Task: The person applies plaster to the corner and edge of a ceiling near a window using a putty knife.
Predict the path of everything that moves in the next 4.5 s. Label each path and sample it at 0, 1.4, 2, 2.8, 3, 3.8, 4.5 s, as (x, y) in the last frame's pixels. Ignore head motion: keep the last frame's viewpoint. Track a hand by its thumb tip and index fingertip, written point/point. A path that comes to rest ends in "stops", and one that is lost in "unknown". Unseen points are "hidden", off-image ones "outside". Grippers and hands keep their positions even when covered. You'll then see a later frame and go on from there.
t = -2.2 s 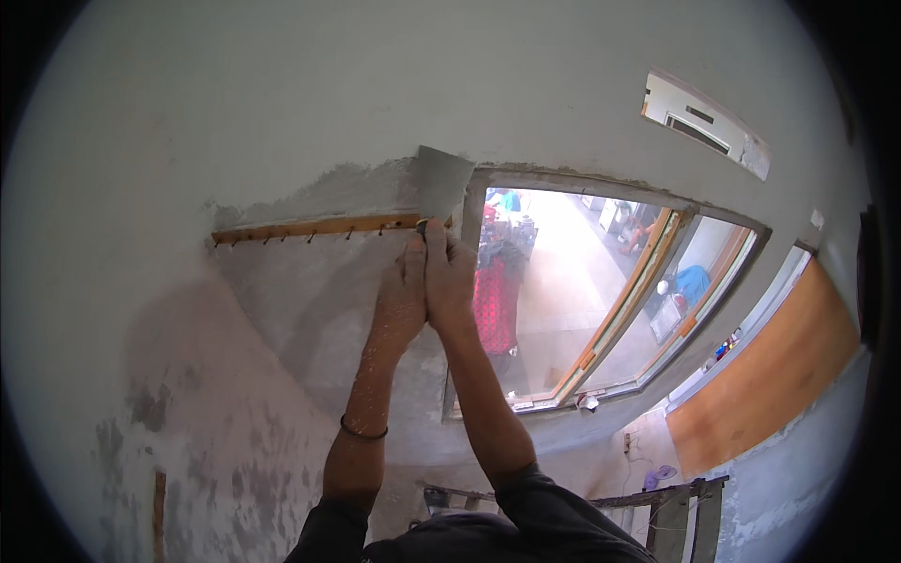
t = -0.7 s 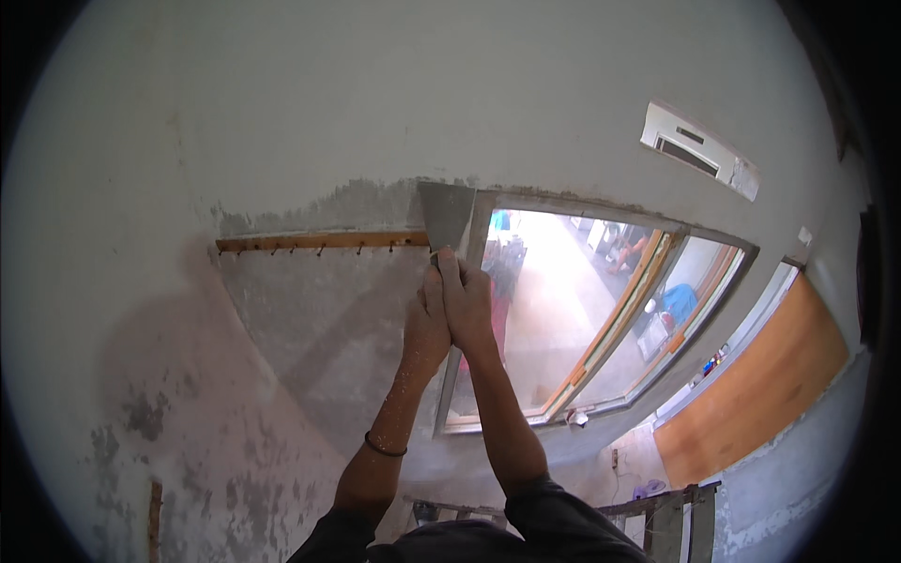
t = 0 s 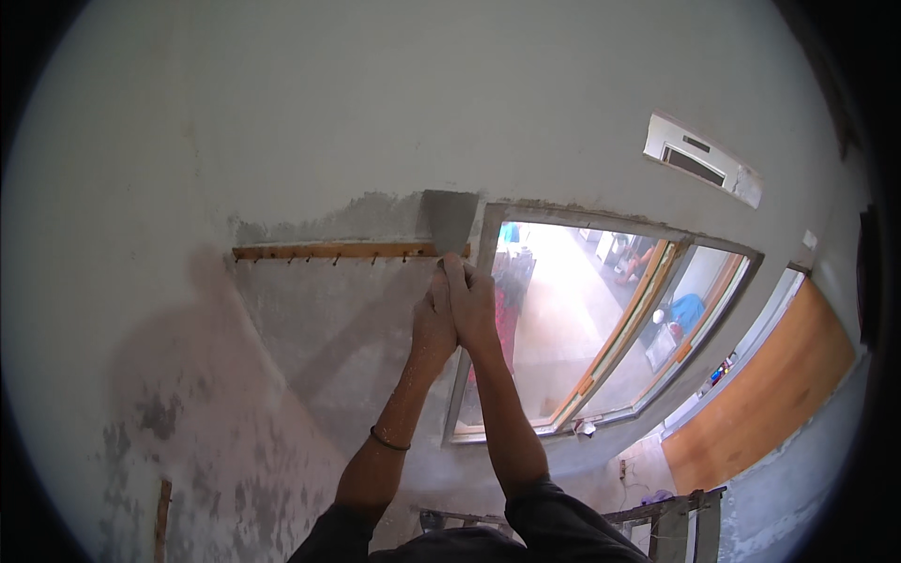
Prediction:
putty knife with black and yellow handle: (450, 239) (513, 207) (505, 206) (509, 194) (451, 188) (460, 186) (417, 198)
left hand: (438, 275)/(458, 292) (419, 365)/(410, 362) (404, 289)/(335, 269) (420, 285)/(404, 263) (409, 285)/(391, 264) (405, 286)/(391, 265) (403, 281)/(393, 257)
right hand: (449, 259)/(440, 287) (531, 220)/(539, 237) (525, 220)/(532, 228) (523, 199)/(535, 206) (480, 202)/(491, 206) (480, 201)/(494, 203) (436, 207)/(452, 206)

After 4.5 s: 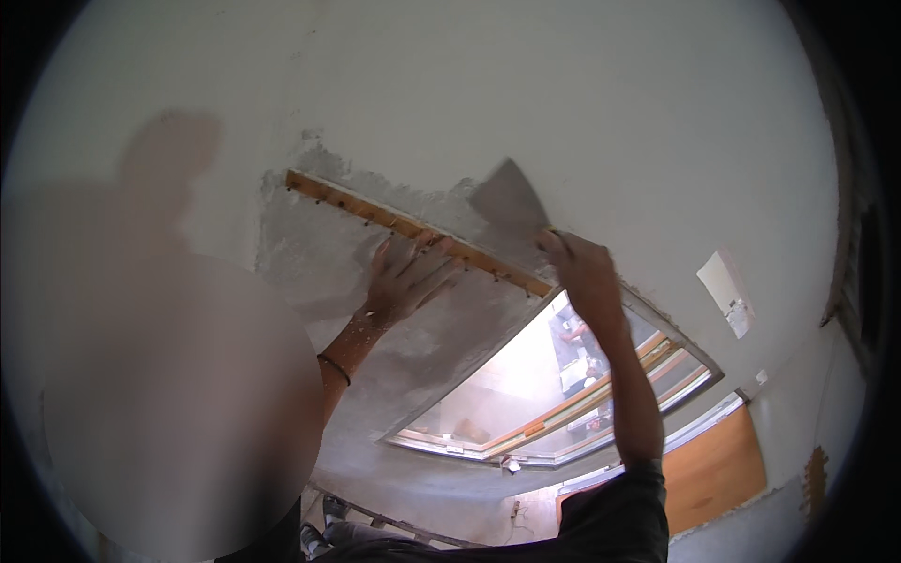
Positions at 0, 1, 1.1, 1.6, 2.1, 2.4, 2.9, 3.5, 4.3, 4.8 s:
putty knife with black and yellow handle: (524, 218) (518, 224) (466, 197) (458, 194) (508, 289) (515, 312) (505, 354) (527, 350) (458, 271) (462, 242)
left hand: (450, 284)/(459, 259) (335, 268)/(328, 246) (345, 236)/(341, 216) (295, 151)/(294, 140) (262, 187)/(258, 178) (225, 206)/(224, 198) (236, 241)/(227, 236) (502, 382)/(494, 369) (476, 287)/(482, 305) (492, 252)/(501, 283)
right hand: (545, 239)/(549, 241) (535, 250)/(537, 244) (488, 219)/(503, 232) (477, 222)/(488, 226) (521, 313)/(505, 328) (529, 334)/(514, 351) (512, 373)/(510, 386) (536, 375)/(525, 371) (544, 48)/(531, 51) (490, 56)/(492, 53)

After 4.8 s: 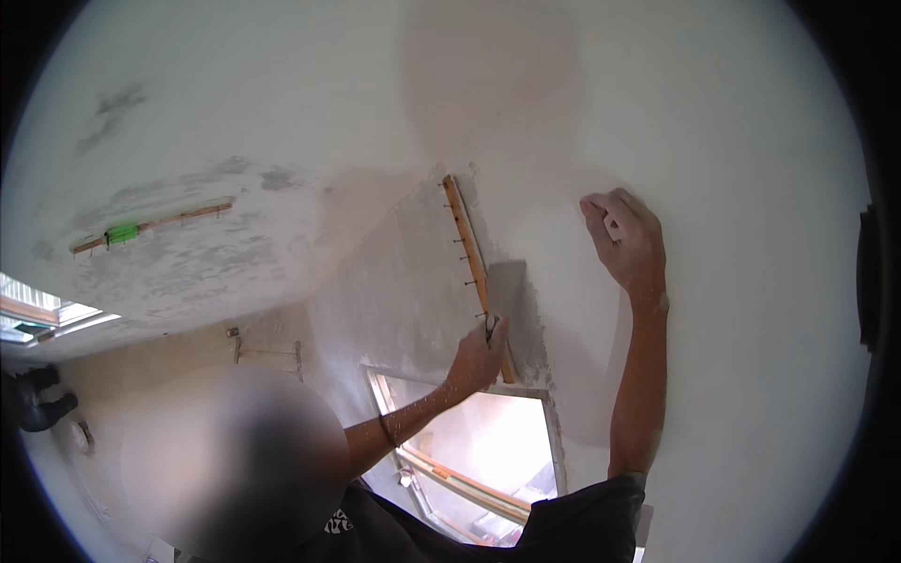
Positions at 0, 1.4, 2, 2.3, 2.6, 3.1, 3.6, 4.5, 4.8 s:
putty knife with black and yellow handle: (500, 300) (496, 269) (490, 251) (495, 267) (489, 259) (486, 255) (488, 250) (483, 259) (479, 252)
left hand: (506, 321)/(497, 345) (495, 297)/(482, 315) (491, 275)/(481, 296) (493, 297)/(482, 315) (489, 284)/(478, 303) (484, 278)/(466, 303) (487, 270)/(468, 291) (480, 272)/(462, 294) (477, 263)/(459, 290)
right hand: (587, 207)/(593, 206) (548, 220)/(555, 218) stops

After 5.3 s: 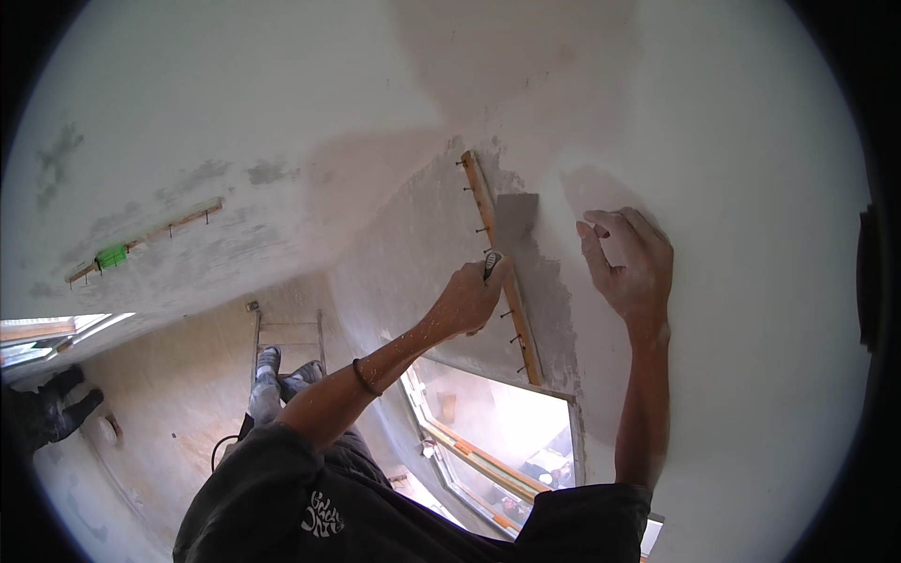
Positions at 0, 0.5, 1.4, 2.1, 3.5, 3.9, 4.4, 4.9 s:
putty knife with black and yellow handle: (507, 235) (506, 245) (499, 208) (501, 198) (489, 182) (483, 169) (495, 195) (471, 236)
left hand: (509, 261)/(499, 293) (508, 263)/(494, 302) (501, 231)/(483, 258) (503, 224)/(483, 255) (486, 206)/(462, 225) (490, 200)/(470, 232) (495, 214)/(472, 249) (463, 264)/(436, 287)

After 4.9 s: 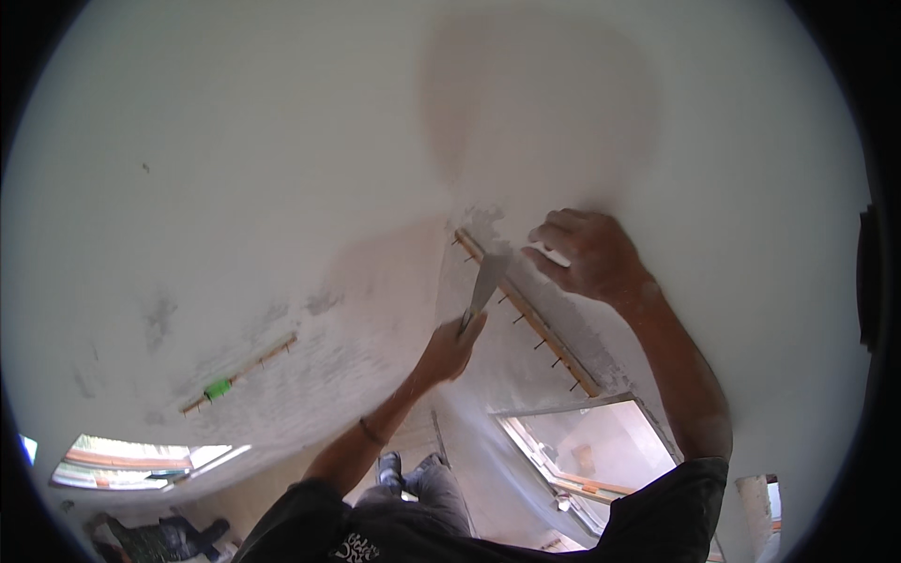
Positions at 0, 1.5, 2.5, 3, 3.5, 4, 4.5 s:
putty knife with black and yellow handle: (481, 293) (465, 275) (466, 265) (485, 240) (467, 263) (455, 256) (462, 259)
left hand: (482, 318)/(473, 344) (405, 244)/(394, 219) (400, 247)/(393, 226) stops
right hand: (532, 250)/(543, 244) (450, 283)/(441, 282) (459, 282)/(435, 291) (467, 262)/(445, 271) (449, 272)/(431, 282) (445, 269)/(425, 279) (451, 274)/(431, 284)

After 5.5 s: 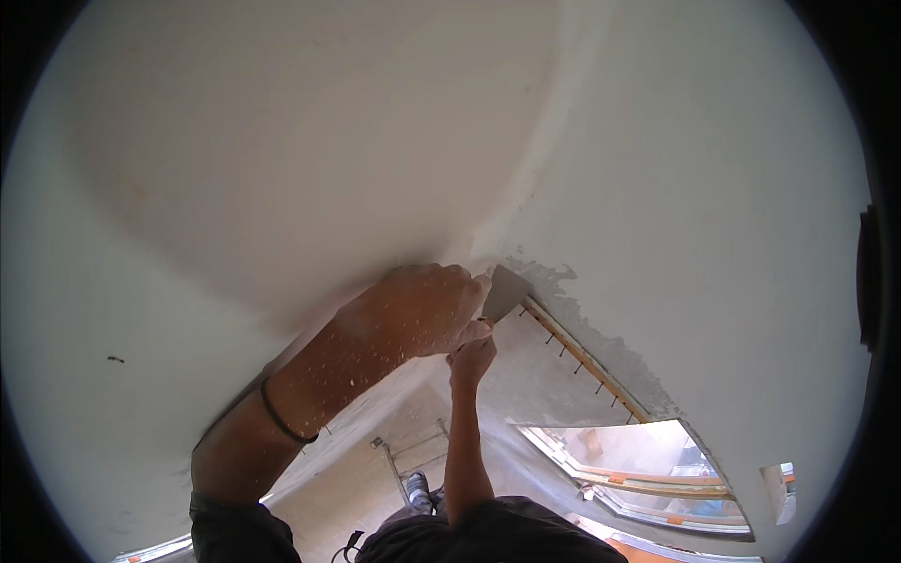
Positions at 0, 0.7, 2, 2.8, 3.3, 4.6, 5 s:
putty knife with black and yellow handle: (498, 301) (491, 286) (587, 305) (551, 291) (580, 288) (575, 260) (566, 314)
left hand: (478, 332)/(455, 301) (480, 328)/(457, 281) (522, 331)/(510, 269) (477, 307)/(462, 259) (510, 303)/(498, 255) (496, 302)/(484, 257) (522, 295)/(505, 257)
right hand: (488, 320)/(466, 334) (475, 286)/(451, 297) (574, 316)/(581, 318) (547, 296)/(563, 304) (566, 296)/(581, 310) (570, 290)/(583, 279) (561, 344)/(565, 345)

